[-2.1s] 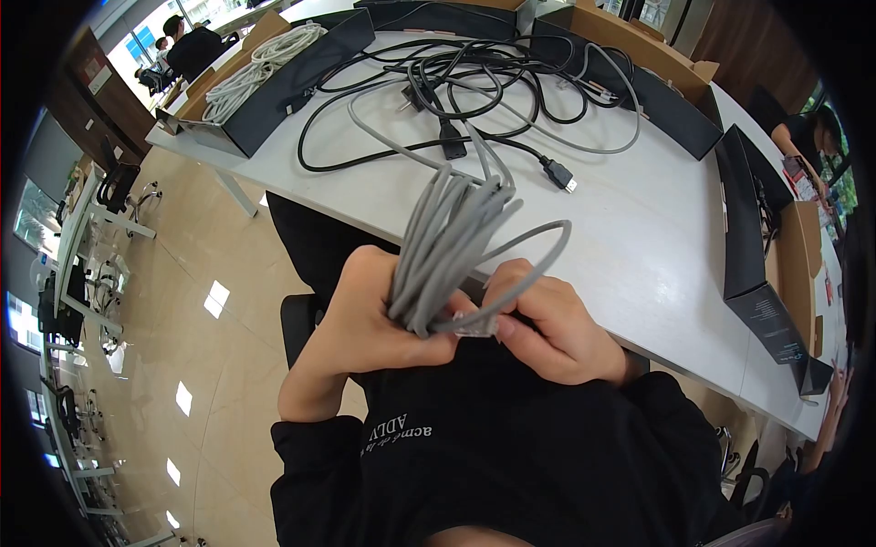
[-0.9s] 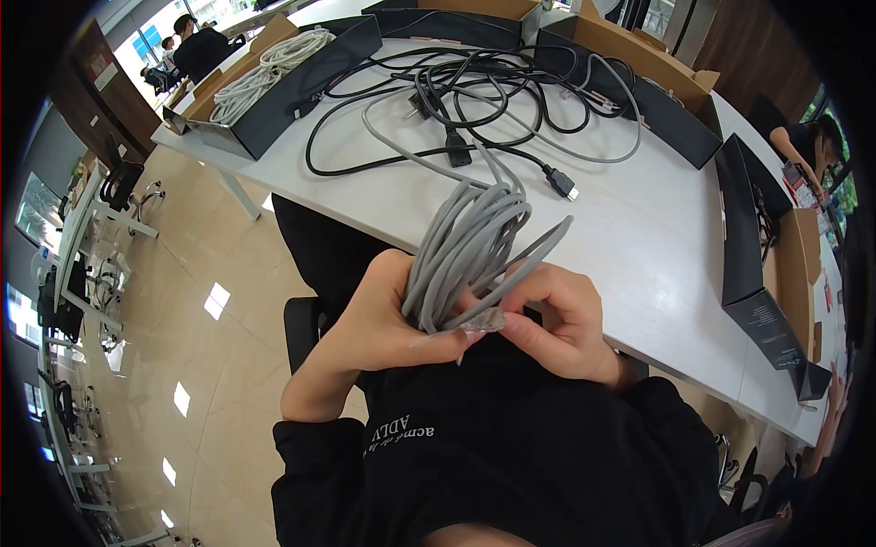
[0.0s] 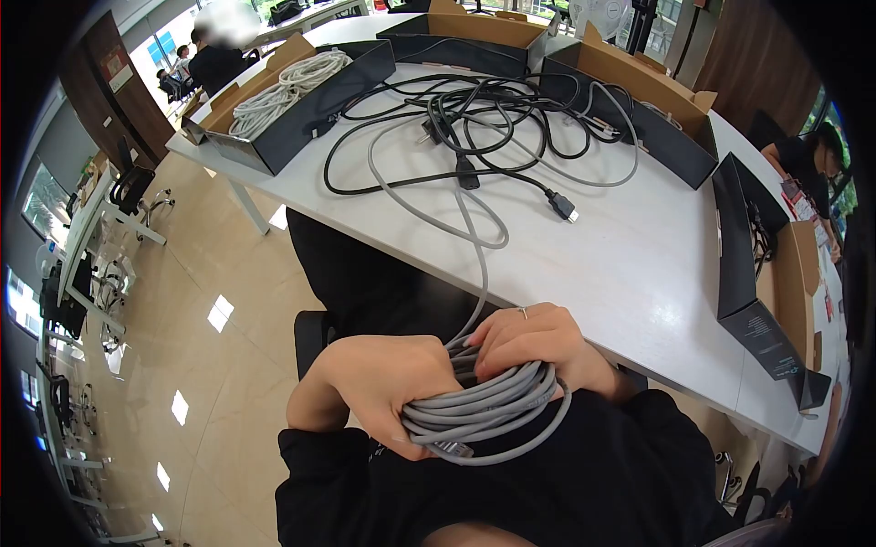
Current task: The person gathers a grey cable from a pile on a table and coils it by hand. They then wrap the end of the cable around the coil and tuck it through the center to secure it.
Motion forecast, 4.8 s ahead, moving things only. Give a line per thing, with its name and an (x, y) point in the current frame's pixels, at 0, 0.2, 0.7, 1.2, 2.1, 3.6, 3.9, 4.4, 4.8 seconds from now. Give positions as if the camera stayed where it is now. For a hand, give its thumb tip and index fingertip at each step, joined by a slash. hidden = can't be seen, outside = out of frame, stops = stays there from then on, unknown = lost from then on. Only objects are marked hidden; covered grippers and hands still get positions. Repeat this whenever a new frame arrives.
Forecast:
grey ethernet cable: (482, 402) (494, 391) (500, 411) (480, 397) (495, 382) (567, 385) (533, 349) (551, 359) (542, 341)
left hand: (429, 452)/(433, 430) (439, 465)/(460, 423) (469, 276)/(471, 265) (468, 371)/(523, 273) (501, 374)/(498, 328) (475, 309)/(463, 294) (478, 361)/(500, 272) (508, 361)/(501, 328) (521, 373)/(499, 389)
right hand: (556, 414)/(483, 368) (561, 395)/(495, 351) (520, 400)/(488, 380) (491, 365)/(483, 359) (491, 335)/(500, 302) (603, 304)/(599, 280) (559, 276)/(578, 268) (590, 286)/(605, 270) (539, 322)/(548, 204)

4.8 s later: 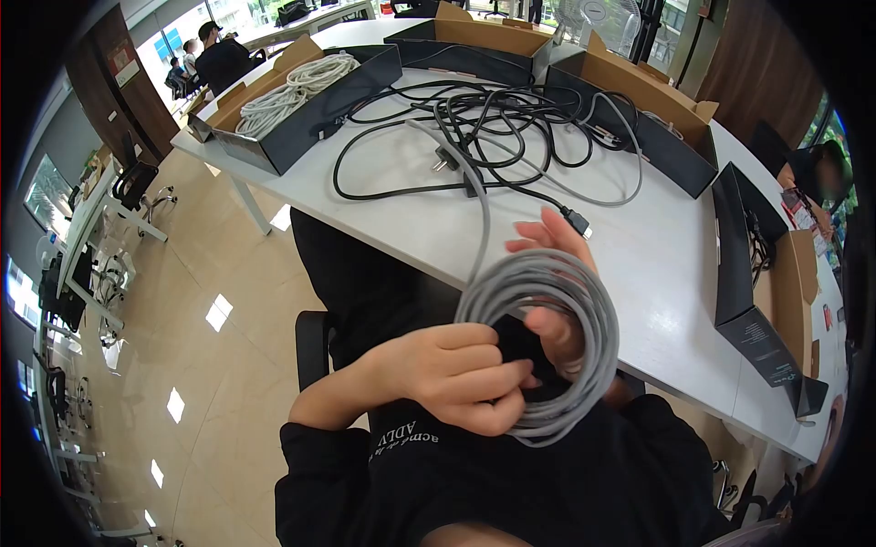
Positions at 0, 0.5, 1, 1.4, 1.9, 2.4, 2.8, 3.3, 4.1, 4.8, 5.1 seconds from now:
grey ethernet cable: (542, 342) (513, 289) (527, 344) (540, 339) (511, 321) (507, 296) (360, 287) (342, 267) (225, 270) (287, 283) (166, 400)
left hand: (521, 374)/(500, 388) (497, 336)/(475, 323) (539, 461)/(531, 382) (402, 435)/(446, 375) (479, 273)/(486, 213) (470, 291)/(484, 234) (334, 267)/(349, 232) (314, 257)/(321, 217) (178, 277)/(165, 242) (233, 284)/(210, 264) (143, 342)/(113, 316)
right hand: (541, 323)/(550, 210) (471, 380)/(453, 310) (488, 343)/(472, 311) (492, 368)/(474, 349) (493, 380)/(483, 370) (496, 395)/(485, 380) (445, 368)/(448, 252) (454, 359)/(437, 298) (405, 214)/(411, 170) (424, 105)/(429, 101) (472, 74)/(485, 83)

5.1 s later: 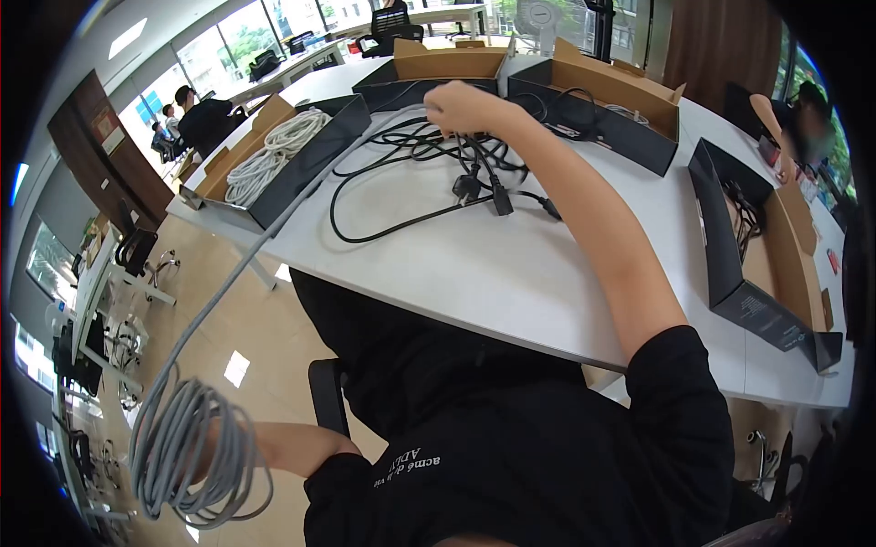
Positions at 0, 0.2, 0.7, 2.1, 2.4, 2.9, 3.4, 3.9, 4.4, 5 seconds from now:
grey ethernet cable: (194, 449) (172, 406) (251, 325) (289, 345) (297, 346) (285, 223) (316, 270) (251, 256) (343, 276) (318, 298)
left hand: (170, 401)/(140, 381) (141, 404)/(121, 387) (209, 307)/(196, 304) (226, 291)/(226, 293) (239, 283)/(240, 284) (240, 253)/(268, 212) (280, 261)/(299, 240) (219, 262)/(222, 246) (318, 280)/(311, 251) (317, 299)/(312, 267)
right hand: (427, 116)/(442, 121) (448, 19)/(449, 34) outside (327, 405)/(327, 355) (329, 409)/(340, 370) (332, 262)/(345, 257) (377, 294)/(380, 289) (348, 209)/(296, 152) (368, 141)/(400, 118) (354, 300)/(280, 232)

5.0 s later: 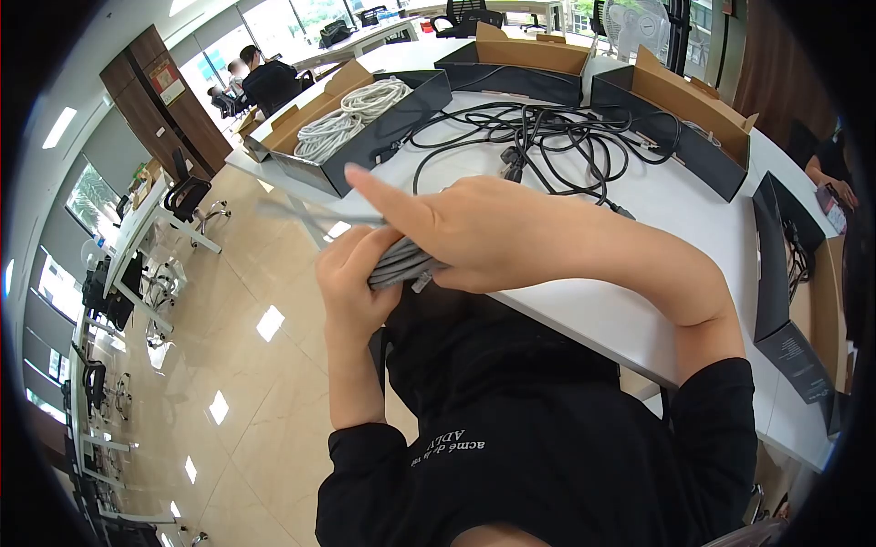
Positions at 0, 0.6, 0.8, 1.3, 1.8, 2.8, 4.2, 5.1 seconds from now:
grey ethernet cable: (402, 260) (429, 235) (441, 263) (433, 203) (405, 217) (301, 204) (446, 234) (425, 228)
left hand: (397, 262)/(399, 228) (398, 243)/(367, 211) (333, 307)/(283, 235) (409, 255)/(376, 173) (344, 216)/(355, 220) (255, 228)/(269, 234) (385, 203)/(404, 203) (369, 194)/(404, 198)
right hand: (440, 268)/(376, 186) (442, 230)/(379, 177) (455, 237)/(391, 197) (459, 173)/(374, 120) (415, 183)/(372, 129) (413, 250)/(453, 237) (508, 224)/(473, 223) (436, 184)/(421, 169)

